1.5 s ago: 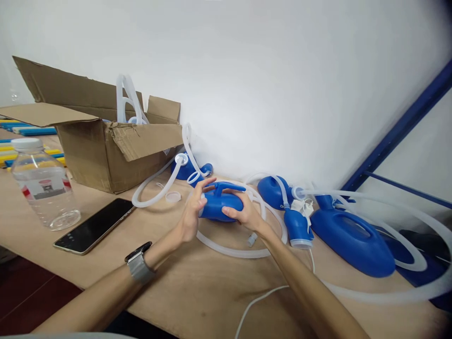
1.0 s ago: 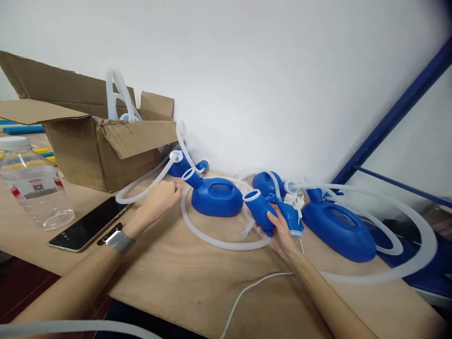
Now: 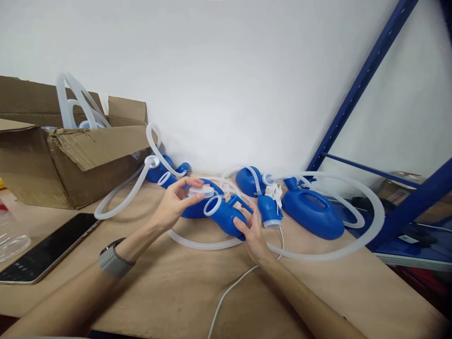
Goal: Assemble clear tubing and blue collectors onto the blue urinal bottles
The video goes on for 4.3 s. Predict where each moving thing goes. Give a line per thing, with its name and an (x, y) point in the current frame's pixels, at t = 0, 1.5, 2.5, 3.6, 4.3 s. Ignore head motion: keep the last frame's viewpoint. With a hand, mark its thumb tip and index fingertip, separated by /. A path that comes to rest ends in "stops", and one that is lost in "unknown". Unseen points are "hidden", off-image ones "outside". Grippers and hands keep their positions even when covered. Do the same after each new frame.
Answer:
blue collector cup with handle: (229, 216) (223, 233) (213, 234) stops
clear round collector lid: (200, 191) (202, 236) (199, 249) (200, 251) (199, 247)
left hand: (205, 194)/(197, 188) (222, 248)/(222, 208) (218, 246)/(214, 229) (216, 245)/(216, 228) (216, 242)/(214, 225)
right hand: (234, 216)/(243, 200) (223, 231)/(233, 212) (214, 212)/(207, 211) (215, 217)/(206, 218) (216, 224)/(202, 216)

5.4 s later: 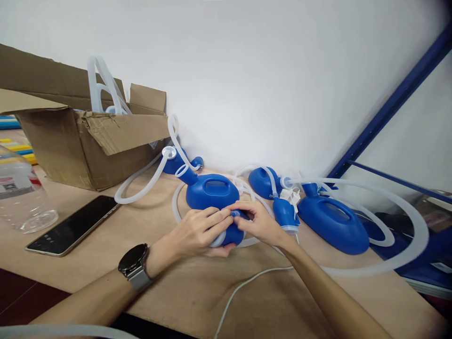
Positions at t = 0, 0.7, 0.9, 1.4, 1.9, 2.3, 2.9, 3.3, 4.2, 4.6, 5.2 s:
blue collector cup with handle: (232, 234) (232, 232) (232, 232) (235, 232) (236, 235) (237, 234) (236, 233) (235, 233) (235, 233) (232, 225) (221, 205)
clear round collector lid: (218, 240) (218, 239) (218, 239) hidden hidden hidden hidden (220, 243) (216, 233) (214, 228) (200, 208)
clear corrugated tube with cap: (177, 217) (177, 217) (177, 217) (177, 217) (177, 217) (177, 217) (177, 217) (177, 217) (177, 217) (177, 217) (224, 247)
left hand: (234, 242)/(233, 219) (233, 239)/(233, 217) (232, 238)/(232, 216) (231, 236)/(231, 215) (233, 240)/(231, 220) (236, 243)/(235, 224) (235, 243)/(236, 225) (233, 240)/(235, 220) (233, 239)/(234, 219) (229, 226)/(228, 209) unknown
right hand: (233, 217)/(221, 214) (232, 216)/(222, 214) (232, 213)/(226, 218) (233, 208)/(222, 214) (233, 211)/(230, 223) (236, 216)/(232, 225) (237, 222)/(230, 225) (235, 229)/(222, 214) (234, 213)/(228, 222) (235, 205)/(226, 198) (238, 225)/(236, 220)

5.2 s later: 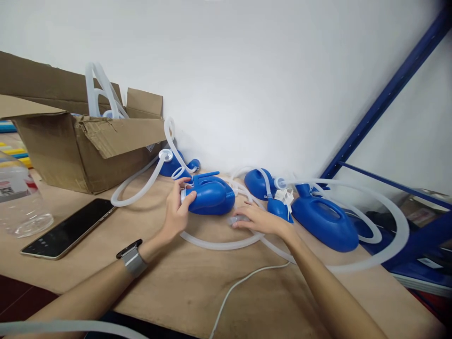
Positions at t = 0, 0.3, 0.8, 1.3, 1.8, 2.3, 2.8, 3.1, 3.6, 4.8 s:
blue collector cup with handle: (216, 206) (212, 198) (210, 201) (219, 225) (212, 195) (196, 182) (202, 188) (202, 188) (203, 189) (200, 186)
clear round collector lid: (195, 209) (190, 201) (187, 209) (183, 233) (189, 202) (176, 192) (179, 197) (180, 199) (181, 200) (178, 196)
clear corrugated tube with cap: (219, 246) (223, 246) (224, 246) (243, 244) (226, 255) (221, 259) stops
right hand: (233, 225)/(232, 221) (238, 208)/(241, 209) (235, 201)/(236, 200) (241, 209)/(243, 213) (234, 198)/(229, 190) (235, 189)/(230, 190) (231, 185)/(227, 189) (231, 184)/(227, 192) (224, 189)/(226, 199) (229, 189)/(224, 184)

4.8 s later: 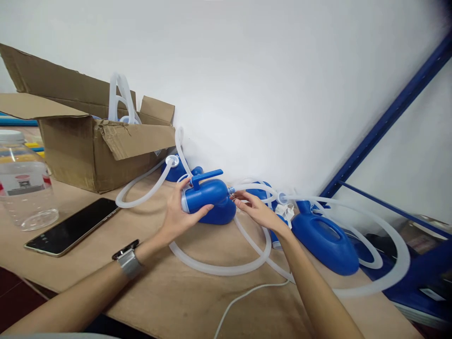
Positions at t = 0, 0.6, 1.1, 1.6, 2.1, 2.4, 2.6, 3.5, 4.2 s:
blue collector cup with handle: (206, 195) (166, 208) (183, 234) (235, 246) (239, 254) stops
clear round collector lid: (185, 202) (132, 217) (158, 246) (222, 259) (230, 266) stops
clear corrugated tube with cap: (222, 270) (224, 257) (233, 250) (178, 317) (115, 323) (133, 286) (133, 286) (101, 294) (117, 298)
left hand: (210, 202)/(191, 177) (161, 216)/(148, 197) (167, 241)/(179, 226) (235, 248)/(234, 229) (208, 182)/(201, 185) (192, 173)/(191, 175) (183, 169)/(188, 171) (191, 185)/(182, 191) (198, 193)/(191, 183)
right hand: (232, 200)/(227, 194) (236, 205)/(243, 195) (263, 184)/(274, 182) (223, 190)/(218, 170) (201, 213)/(189, 187) (203, 205)/(196, 185) (193, 220)/(192, 183) (215, 210)/(218, 187) (216, 211)/(219, 188)

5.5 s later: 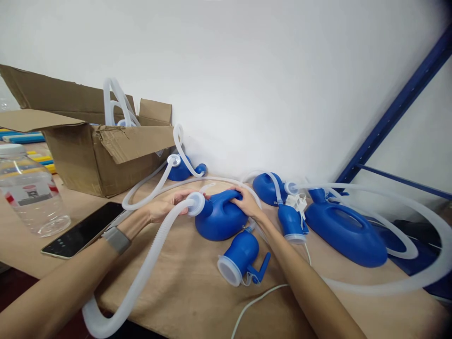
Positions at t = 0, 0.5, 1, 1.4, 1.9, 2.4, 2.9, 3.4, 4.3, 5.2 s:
blue urinal bottle: (220, 217) (220, 217) (221, 219) (222, 221) (221, 222) (221, 223) (219, 223) (220, 224) (219, 222) (229, 195)
clear corrugated tube with cap: (105, 328) (128, 302) (147, 281) (148, 282) (150, 280) (156, 275) (157, 277) (157, 279) (153, 278) hidden
right hand: (229, 198)/(226, 193) (229, 198)/(226, 193) (230, 199)/(226, 194) (229, 200)/(225, 195) (229, 201)/(226, 195) (228, 201)/(224, 194) (229, 202)/(223, 195) (229, 202)/(223, 196) (228, 200)/(223, 194) (243, 184)/(242, 182)

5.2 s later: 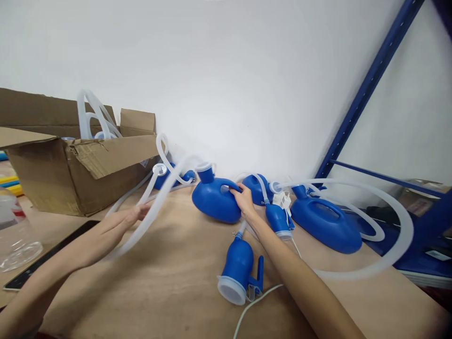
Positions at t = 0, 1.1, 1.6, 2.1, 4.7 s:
blue collector cup with handle: (237, 268) (222, 242) (192, 185) (190, 182) (182, 187)
blue urinal bottle: (217, 200) (254, 183) (214, 194) (212, 190) (208, 188)
clear corrugated tube with cap: hidden (158, 250) (131, 221) (126, 220) (209, 170)
blue urinal bottle: (326, 223) (326, 223) (326, 223) (326, 223) (395, 168)
right hand: (229, 188)/(229, 186) (268, 169)/(271, 166) (227, 185)/(229, 180) (215, 200)/(215, 184) (419, 162)/(451, 155)

